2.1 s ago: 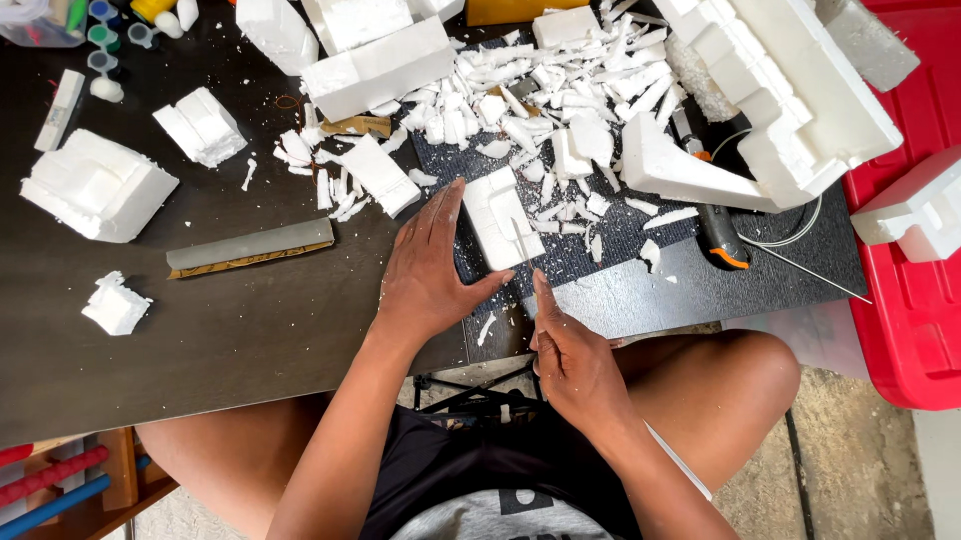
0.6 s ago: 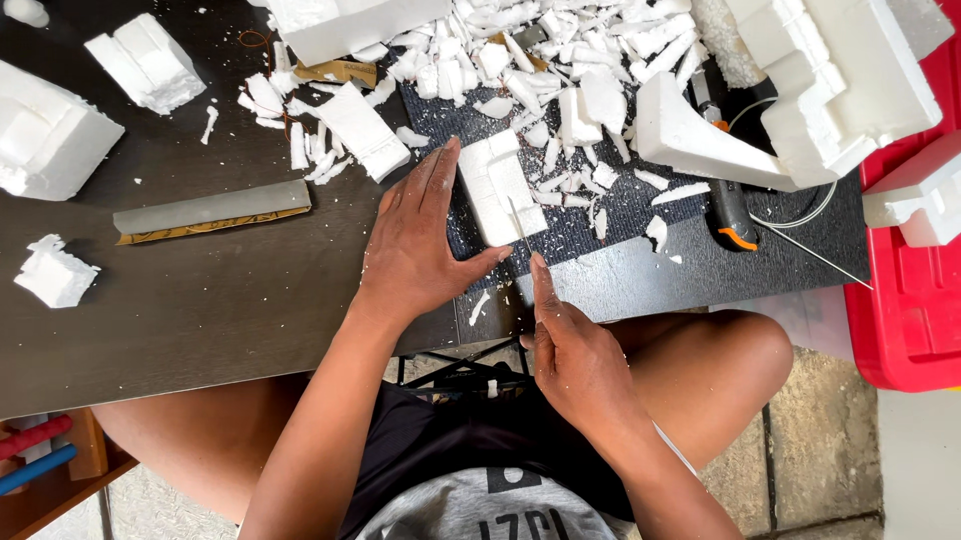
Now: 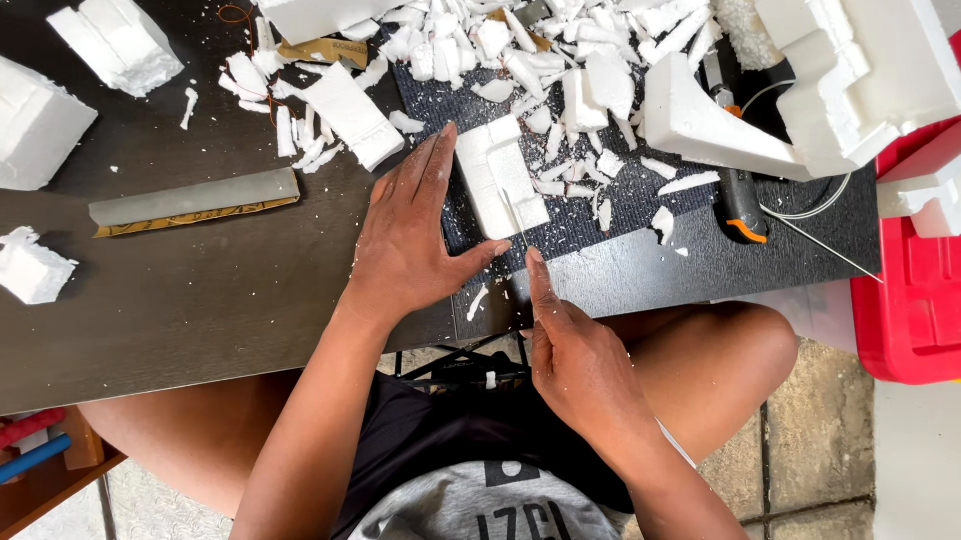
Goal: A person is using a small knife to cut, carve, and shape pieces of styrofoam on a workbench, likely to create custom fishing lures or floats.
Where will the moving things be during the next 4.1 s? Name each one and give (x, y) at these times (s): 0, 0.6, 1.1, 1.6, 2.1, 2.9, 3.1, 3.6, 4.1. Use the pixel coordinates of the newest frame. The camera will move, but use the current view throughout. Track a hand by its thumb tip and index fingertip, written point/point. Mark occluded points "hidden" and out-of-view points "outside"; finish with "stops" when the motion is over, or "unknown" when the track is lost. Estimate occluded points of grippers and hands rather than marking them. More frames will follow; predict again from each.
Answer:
small knife with yellowish handle: (521, 235) (522, 242) (525, 247) (524, 249) (516, 238) (511, 241) (510, 243) (513, 263) (522, 298)
right hand: (543, 324)/(529, 254) (548, 347)/(538, 258) (548, 351)/(537, 261) (547, 362)/(536, 266) (539, 339)/(528, 253) (538, 331)/(517, 246) (538, 337)/(519, 249) (539, 361)/(525, 276) (555, 383)/(536, 307)

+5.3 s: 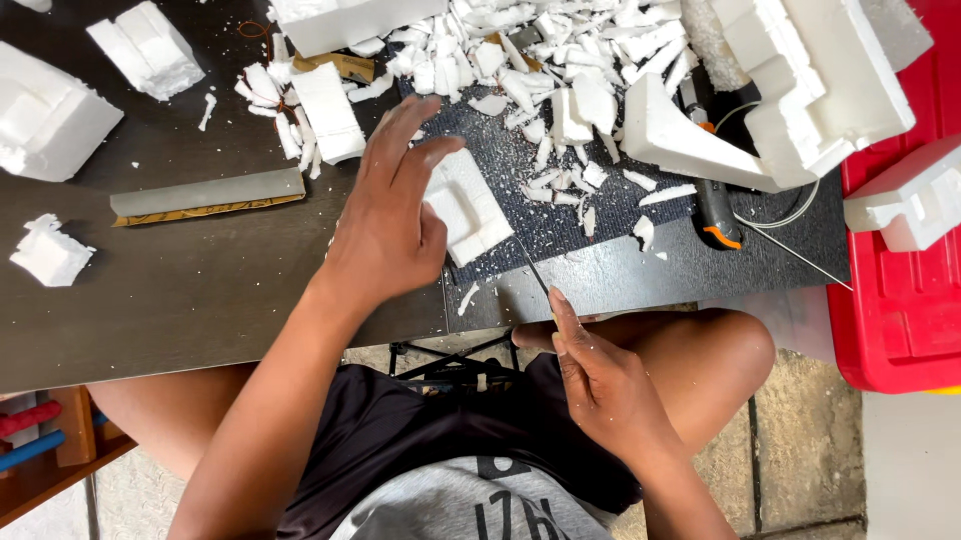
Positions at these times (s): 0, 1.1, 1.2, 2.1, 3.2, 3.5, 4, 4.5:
small knife with yellowish handle: (541, 280) (513, 247) (512, 245) (505, 236) (511, 250) (504, 240) (507, 251) (512, 263)
notched styrofoam block: (464, 207) (481, 193) (481, 192) (483, 193) (484, 196) (482, 195) (486, 198) (473, 181)
left hand: (416, 206)/(457, 145) (490, 262)/(434, 140) (489, 259)/(438, 142) (489, 259)/(445, 147) (490, 261)/(448, 152) (489, 256)/(445, 151) (490, 260)/(448, 157) (487, 245)/(434, 147)
right hand: (561, 352)/(554, 297) (538, 337)/(527, 263) (537, 337)/(526, 263) (538, 328)/(517, 246) (543, 340)/(519, 259) (538, 332)/(513, 249) (537, 329)/(515, 257) (540, 340)/(518, 271)

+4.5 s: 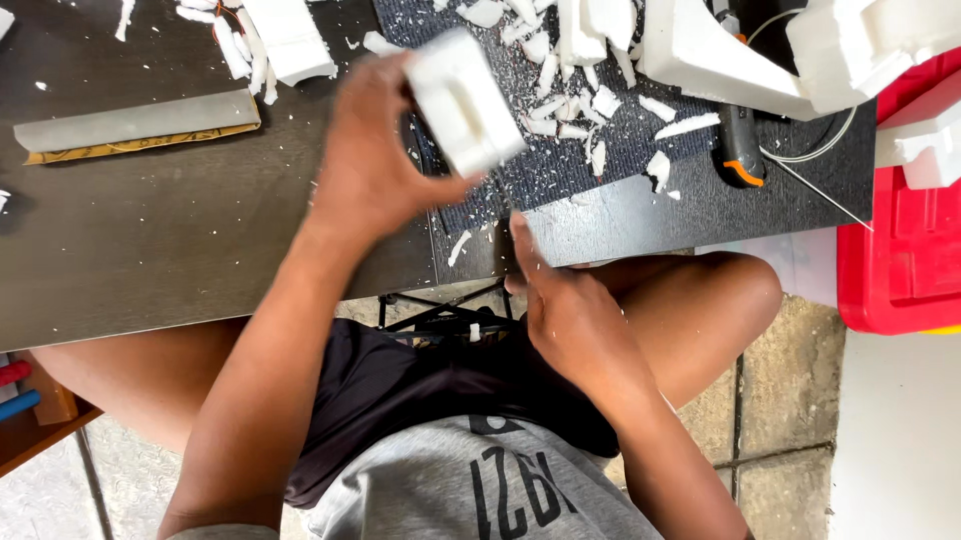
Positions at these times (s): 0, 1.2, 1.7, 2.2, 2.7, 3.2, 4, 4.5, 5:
small knife with yellowish handle: (509, 204) (585, 177) (605, 207) (546, 239) (514, 232) (512, 235) (514, 238) (506, 231) (506, 225)
notched styrofoam block: (464, 105) (512, 207) (484, 184) (491, 178) (492, 166) stops
left hand: (480, 183)/(415, 62) (497, 282)/(474, 144) (451, 196)/(436, 120) (482, 117)/(481, 63) (490, 226)/(443, 105) (494, 222)/(452, 111) (493, 223)/(449, 109) (493, 228)/(450, 115) (507, 244)/(451, 113)
right hand: (540, 289)/(516, 212) (549, 236)/(597, 133) (607, 248)/(627, 179) (559, 304)/(558, 244) (532, 313)/(532, 247) (533, 326)/(528, 252) (538, 330)/(531, 254) (532, 329)/(519, 241) (525, 313)/(522, 234)

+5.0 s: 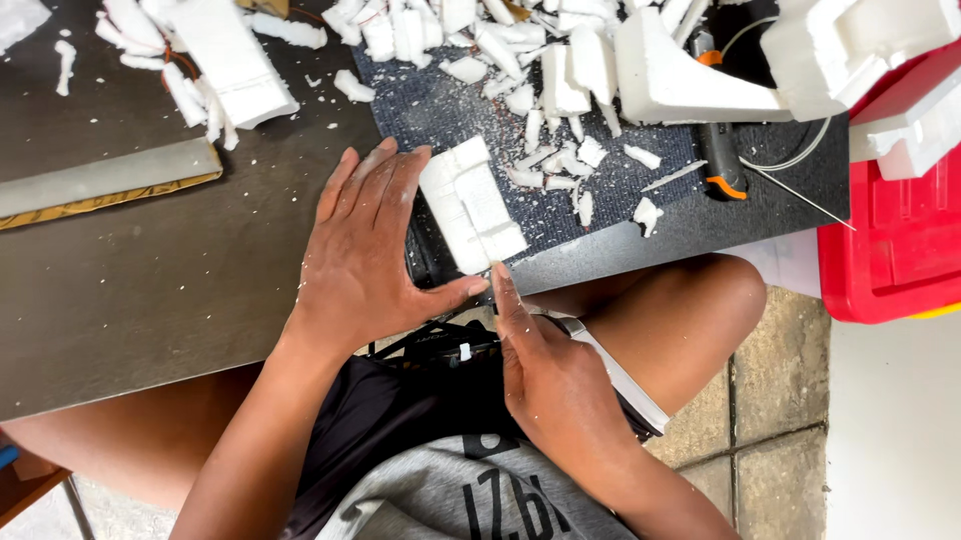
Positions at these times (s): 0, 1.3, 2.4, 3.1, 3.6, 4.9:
small knife with yellowish handle: (488, 258) (481, 269) (510, 301) (537, 252) (560, 262) (508, 267)
notched styrofoam block: (470, 206) (473, 206) (442, 176) (454, 205) (444, 212) (439, 215)
left hand: (489, 282)/(422, 153) (479, 268)/(427, 160) (455, 246)/(376, 134) (443, 252)/(408, 137) (390, 239)/(438, 191) (391, 212)/(411, 172)
right hand: (513, 345)/(504, 268) (516, 362)/(492, 277) (551, 399)/(535, 333) (548, 318)/(556, 254) (566, 322)/(572, 265) (540, 324)/(528, 274)

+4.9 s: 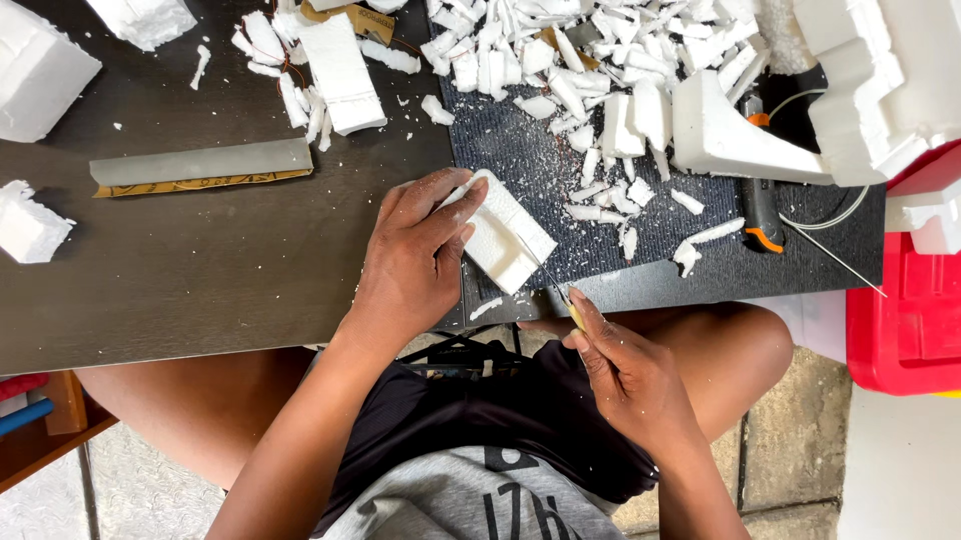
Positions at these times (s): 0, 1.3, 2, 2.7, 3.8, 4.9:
small knife with yellowish handle: (556, 288) (529, 254) (546, 274) (532, 262) (558, 283) (524, 279)
notched styrofoam block: (500, 233) (495, 235) (498, 234) (503, 233) (509, 229) (521, 235)
left hand: (456, 225)/(483, 191) (455, 223)/(480, 186) (455, 224)/(481, 189) (465, 217)/(487, 188) (449, 231)/(480, 184) (516, 270)/(532, 227)
right hand: (579, 345)/(574, 296) (662, 345)/(575, 256) (609, 363)/(569, 290) (568, 323)/(538, 279) (582, 354)/(582, 318) (550, 374)/(540, 297)

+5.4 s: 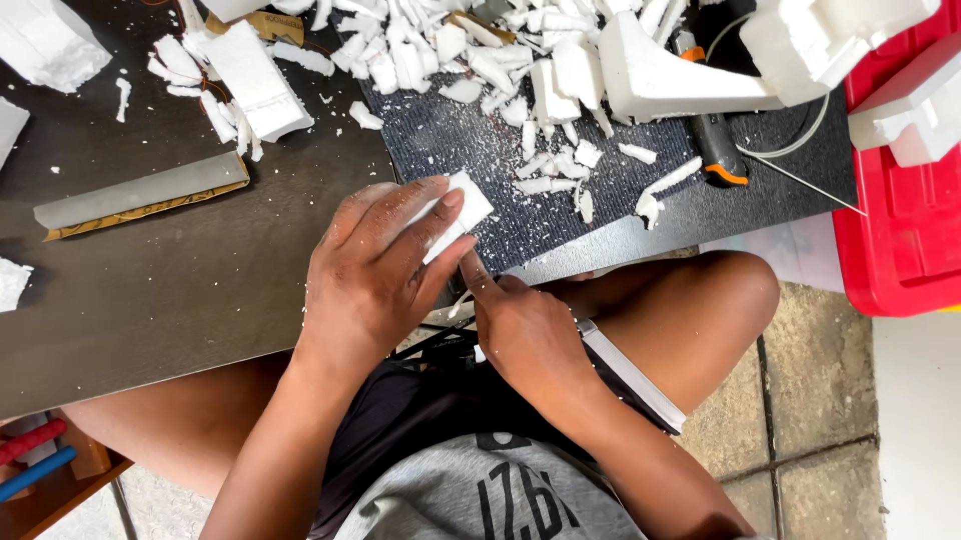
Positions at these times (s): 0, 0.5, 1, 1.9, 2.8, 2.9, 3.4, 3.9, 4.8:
small knife with yellowish handle: (463, 247) (492, 283) (491, 142) (514, 136) (525, 137) stops
notched styrofoam block: (453, 214) (423, 192) (407, 180) (83, 139) (38, 131) stops
smooth rectangular styrofoam slab: hidden hidden hidden (477, 152) (481, 155) (477, 154) (438, 138) outside outside
left hand: (470, 234)/(456, 198) (443, 212)/(441, 166) (434, 183)/(413, 116) (216, 142)/(189, 107) (461, 186)/(446, 118) (466, 193)/(445, 122) (430, 176)/(398, 125) outside (264, 157)/(173, 81)
right hand: (488, 307)/(465, 248) (537, 346)/(516, 286) (451, 210)/(522, 110) (489, 199)/(534, 115) (494, 203)/(543, 118) (496, 203)/(545, 118) (501, 200)/(545, 117) (502, 198)/(534, 117) (511, 200)/(525, 130)

